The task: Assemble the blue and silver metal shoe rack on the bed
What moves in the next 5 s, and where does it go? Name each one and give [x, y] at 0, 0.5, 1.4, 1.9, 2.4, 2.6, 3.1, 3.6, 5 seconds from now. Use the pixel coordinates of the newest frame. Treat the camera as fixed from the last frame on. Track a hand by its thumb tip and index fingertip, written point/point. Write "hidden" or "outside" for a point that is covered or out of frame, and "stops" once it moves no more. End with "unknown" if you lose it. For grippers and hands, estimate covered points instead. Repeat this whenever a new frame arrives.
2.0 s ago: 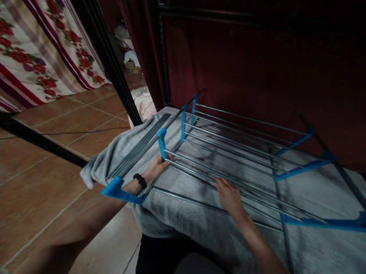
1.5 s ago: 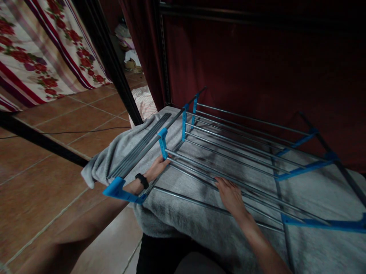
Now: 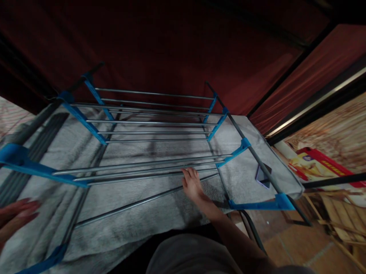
silver metal rod: [158, 196] [158, 196] [158, 196] [158, 196] [158, 196] [157, 204] [159, 208] [157, 208] [153, 212]
right hand: [185, 179]/[181, 171] [222, 175]/[222, 168] [217, 170]/[219, 168] [216, 171]/[218, 167] [220, 176]/[218, 169] [219, 175]/[218, 169] [217, 172]/[218, 169] [220, 174]/[217, 170] unknown

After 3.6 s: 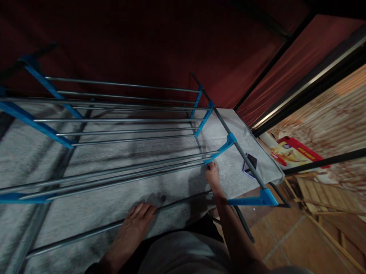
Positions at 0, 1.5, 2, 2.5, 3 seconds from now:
silver metal rod: [139, 217] [127, 233] stops

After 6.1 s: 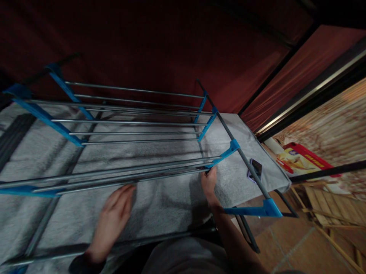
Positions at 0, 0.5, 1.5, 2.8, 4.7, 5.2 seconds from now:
silver metal rod: [142, 179] [144, 180] [143, 179] [139, 179] [141, 183] [135, 185]
left hand: [128, 200]/[133, 187] [178, 179]/[188, 171] [207, 171]/[208, 167] [202, 171]/[206, 164] [44, 204]/[45, 193] [51, 204]/[49, 198]

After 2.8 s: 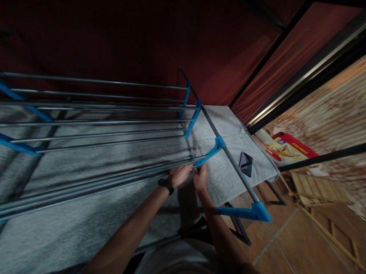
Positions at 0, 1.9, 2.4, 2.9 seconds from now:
blue and silver metal shoe rack: [125, 149] [132, 153] [123, 155] [127, 151]
silver metal rod: [117, 188] [120, 192] [109, 198] [111, 193]
left hand: [191, 170]/[196, 163] outside [3, 231]/[1, 223] [82, 225]/[83, 208]

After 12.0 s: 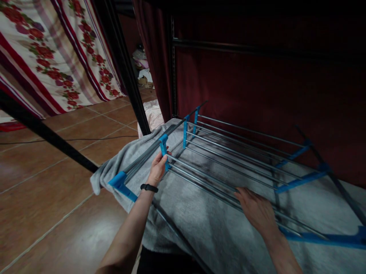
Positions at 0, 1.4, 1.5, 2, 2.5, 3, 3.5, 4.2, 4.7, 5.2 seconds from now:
blue and silver metal shoe rack: [226, 171] [226, 171] [226, 171] [226, 171] [226, 171] [226, 171] [230, 168] [234, 169] [238, 172] [234, 171]
silver metal rod: [181, 238] [181, 238] [181, 238] [199, 247] [183, 196] [206, 182] [210, 180] [211, 178] [213, 175] [219, 177]
left hand: [167, 156]/[168, 150] [183, 199]/[185, 189] [190, 228]/[195, 217] [195, 248]/[200, 248] [189, 204]/[197, 200] [221, 195]/[225, 188] [235, 193]/[237, 187] [234, 190]/[240, 186] [241, 188]/[241, 182] [241, 188]/[245, 185]
right hand: [237, 195]/[237, 194] [250, 210]/[245, 198] [245, 229]/[237, 222] [223, 272]/[218, 263] [252, 248]/[247, 235] [298, 233]/[289, 216] [331, 245]/[365, 245] [335, 240]/[354, 231] [332, 239]/[354, 232] [319, 245]/[356, 248]

